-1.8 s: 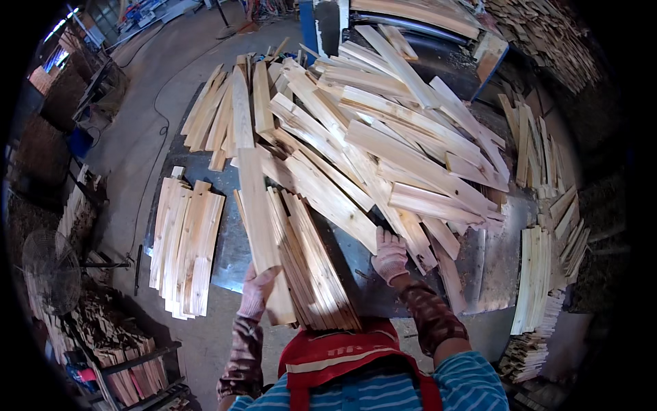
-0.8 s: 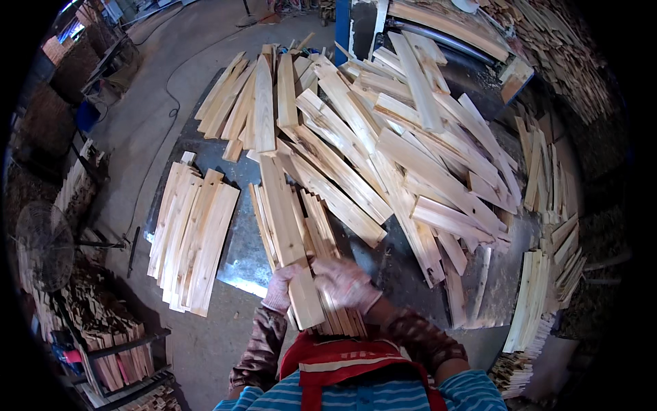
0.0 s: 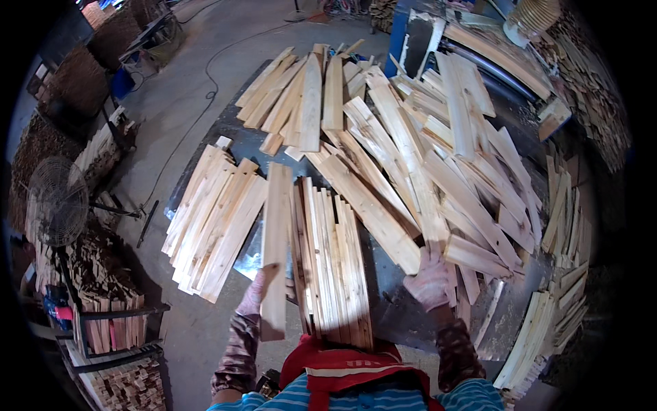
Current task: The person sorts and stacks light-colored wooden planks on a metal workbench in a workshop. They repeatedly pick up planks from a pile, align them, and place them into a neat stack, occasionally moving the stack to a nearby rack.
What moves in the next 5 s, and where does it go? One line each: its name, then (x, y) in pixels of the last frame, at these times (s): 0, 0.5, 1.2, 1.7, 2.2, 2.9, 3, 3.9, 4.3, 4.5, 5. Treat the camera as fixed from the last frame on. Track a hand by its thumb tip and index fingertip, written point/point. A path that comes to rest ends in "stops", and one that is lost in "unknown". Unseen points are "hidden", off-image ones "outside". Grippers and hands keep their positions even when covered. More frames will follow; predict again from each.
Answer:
pale plank with small knots: (275, 250) (292, 251) hidden hidden hidden hidden hidden hidden hidden hidden hidden
tan wooden plank: (372, 211) (391, 233) (278, 248) (272, 256) hidden hidden hidden hidden hidden hidden hidden
light wooden plank: hidden (356, 199) (356, 199) (354, 199) (367, 198) (262, 248) (262, 251) hidden hidden hidden hidden
brown-streaked wooden plank: (375, 180) (375, 180) (375, 180) (375, 180) (375, 180) (361, 162) (358, 164) (315, 227) (258, 243) (270, 244) (279, 242)
left hand: (260, 273)/(280, 267) (295, 262)/(281, 249) (280, 284)/(275, 274) (296, 277)/(280, 269) (353, 256)/(346, 241) (265, 290)/(257, 291) (268, 293)/(261, 294) (327, 245)/(334, 247) (256, 267)/(254, 268) (275, 276)/(274, 273) (294, 261)/(277, 250)
right hand: (411, 274)/(427, 250) (396, 299)/(394, 278) (375, 255)/(397, 238) (392, 259)/(402, 242) (403, 262)/(422, 231) (379, 198)/(379, 184) (375, 197)/(376, 183) (380, 197)/(395, 175) (429, 178)/(434, 163) (443, 179)/(451, 161) (430, 164)/(445, 141)

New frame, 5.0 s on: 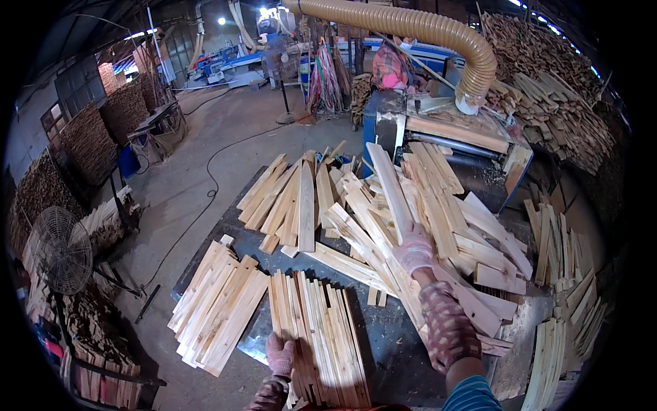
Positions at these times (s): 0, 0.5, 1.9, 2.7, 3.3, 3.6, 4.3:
wide whitish wooden plank: (392, 195) (348, 283) (295, 212) stops
cream wooden plank: hidden (369, 282) (365, 267) (296, 202) (296, 202) (296, 202) hidden
long tan wooden plank: hidden (437, 215) (437, 215) (413, 256) (412, 253) (405, 265) (294, 298)
long tan knotted plank: hidden hidden (444, 218) (444, 218) (411, 242) (401, 260) (297, 293)
yellowish wooden plank: hidden hidden hidden (432, 219) (432, 219) (420, 207) (297, 196)
left hand: (291, 342)/(276, 334) (370, 324)/(359, 308) (372, 309)/(371, 303) (372, 301)/(381, 298) (368, 300)/(380, 301) (353, 312)/(364, 314) (294, 323)/(320, 329)
right hand: (400, 246)/(410, 224) (378, 360)/(381, 345) (366, 328)/(374, 308) (377, 305)/(391, 285) (360, 332)/(372, 306) (421, 268)/(438, 249) (299, 275)/(321, 251)

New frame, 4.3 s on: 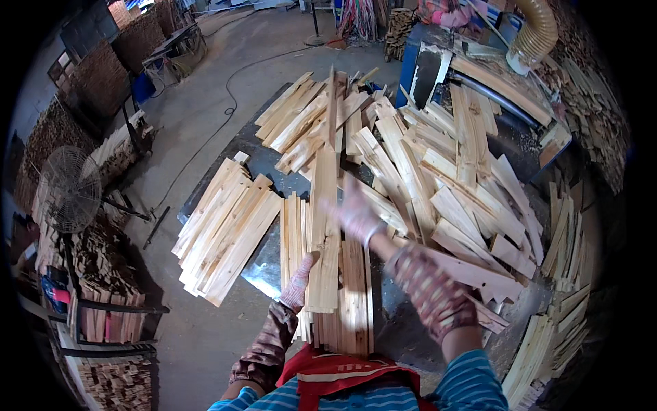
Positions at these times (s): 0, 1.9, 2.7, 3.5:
bundle of aligned wooden planks: (328, 275) (332, 286) (383, 269) outside
yellowish wooden plank: (332, 111) (313, 119) (313, 119) hidden
left hand: (307, 254)/(334, 263) (304, 281)/(302, 273) (331, 340)/(315, 300) outside
right hand: (322, 199)/(350, 176) (378, 292)/(380, 281) (404, 293)/(409, 262) outside/(330, 396)

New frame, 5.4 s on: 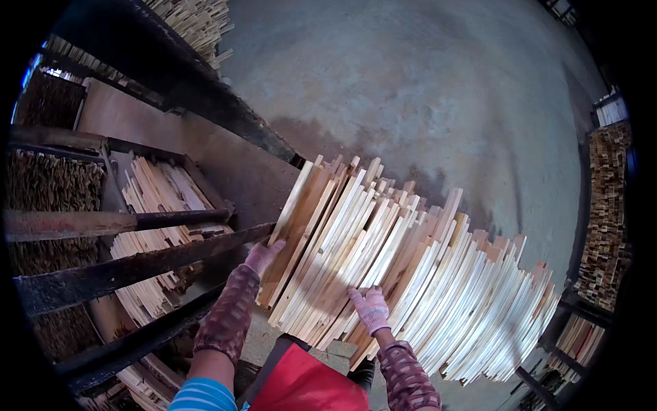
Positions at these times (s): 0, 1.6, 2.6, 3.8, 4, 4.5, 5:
bundle of aligned wooden planks: (334, 252) (340, 254) (333, 245) (445, 308) hidden hidden hidden
left hand: (281, 241)/(276, 240) (306, 270)/(295, 254) (331, 267)/(311, 250) (444, 318)/(455, 291) (437, 378)/(452, 361) (436, 351)/(447, 348) outside
right hand: (350, 291)/(363, 292) (349, 291)/(367, 290) (354, 375)/(344, 365) (396, 379)/(386, 372) (404, 408)/(398, 401) outside outside

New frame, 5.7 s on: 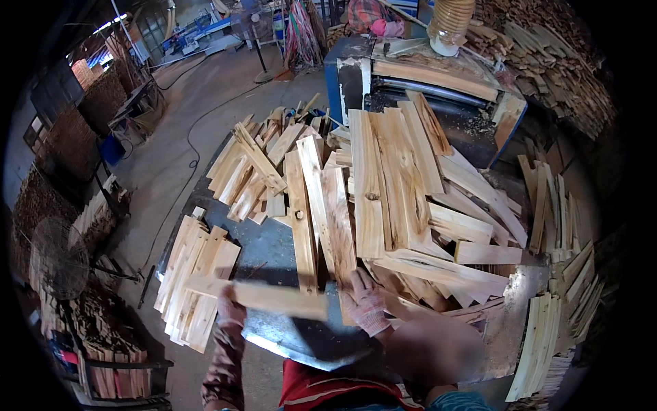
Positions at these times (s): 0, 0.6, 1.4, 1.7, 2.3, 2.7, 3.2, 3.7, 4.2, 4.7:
smooth pale wooden plank: (257, 296) (246, 143) hidden hidden hidden hidden hidden hidden hidden hidden
yellowish plank with dark knot: (301, 221) (302, 216) (255, 163) (243, 159) stops
long whitish wooden plank: (316, 200) (316, 200) (316, 200) (309, 208) (244, 214) (250, 248) (272, 285) (290, 301) hidden hidden
reddish mottled wooden plank: (341, 236) (332, 225) (332, 225) (332, 225) (325, 235) (331, 257) (264, 285) (288, 294) (276, 290) (276, 290)
pale plank with dark knot: hidden hidden (402, 306) (402, 306) (402, 306) (402, 306) (402, 306) (394, 308) (330, 245) (292, 268)
broad cream wooden plank: hidden hidden hidden hidden (297, 201) (297, 201) (297, 201) (297, 201) (305, 235) (258, 275)
left hand: (230, 284)/(235, 281) (280, 188)/(282, 189) (224, 203)/(223, 200) (304, 246)/(304, 238) (263, 234)/(274, 238) (268, 281)/(281, 286) (269, 317)/(277, 309) (292, 311)/(275, 300) (321, 264)/(322, 264) (275, 313)/(278, 307)
right hand: (342, 299)/(353, 276) (313, 309)/(323, 283) (239, 207)/(262, 182) (306, 301)/(319, 278) (337, 298)/(354, 280) (345, 314)/(350, 310) (286, 329)/(295, 327) (424, 322)/(435, 304) (361, 335)/(361, 330) (292, 301)/(304, 294)

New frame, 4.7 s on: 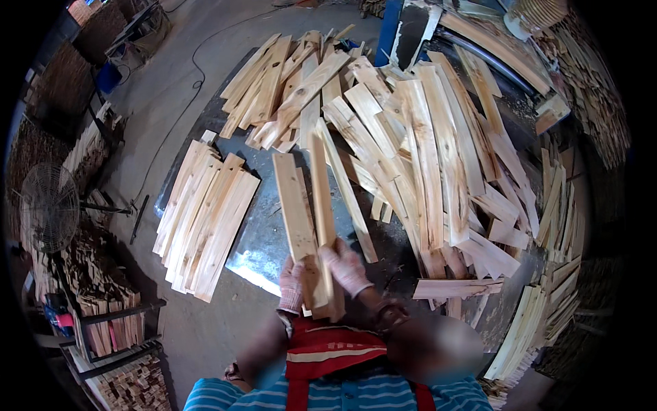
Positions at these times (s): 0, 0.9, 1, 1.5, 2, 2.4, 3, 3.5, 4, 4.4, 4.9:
pale plank with dark knot: (323, 211) (347, 206) (340, 208) (308, 225) (309, 206) (264, 190) (322, 53) (322, 53) (322, 53) hidden hidden
broad cream wooden plank: (298, 221) (242, 218) (237, 225) (236, 243) (236, 243) (236, 243) (236, 243) (236, 243) (236, 243) hidden hidden
tan plank with dark grain: hidden hidden hidden hidden hidden (396, 168) (395, 171) (305, 209) (265, 231) (306, 210) (505, 286)
pale knotted wooden plank: hidden hidden hidden (430, 171) (430, 171) (430, 171) (425, 176) (374, 189) (300, 243) (332, 257) (332, 257)
left hand: (300, 260)/(303, 253) (221, 269)/(208, 262) (214, 263)/(196, 259) (298, 211)/(304, 207) (310, 208)/(313, 204) (234, 176)/(244, 174) (408, 216)/(407, 215) (298, 219)/(303, 218) (274, 231)/(286, 222) (310, 226)/(318, 229) (421, 286)/(423, 270)
right hand: (323, 249)/(332, 241) (364, 244)/(361, 246) (360, 249)/(356, 250) (343, 271)/(348, 256) (335, 255)/(327, 250) (413, 248)/(429, 234) (437, 212)/(443, 207) (387, 222)/(385, 216) (318, 272)/(320, 261) (324, 241)/(319, 229) (500, 291)/(492, 282)

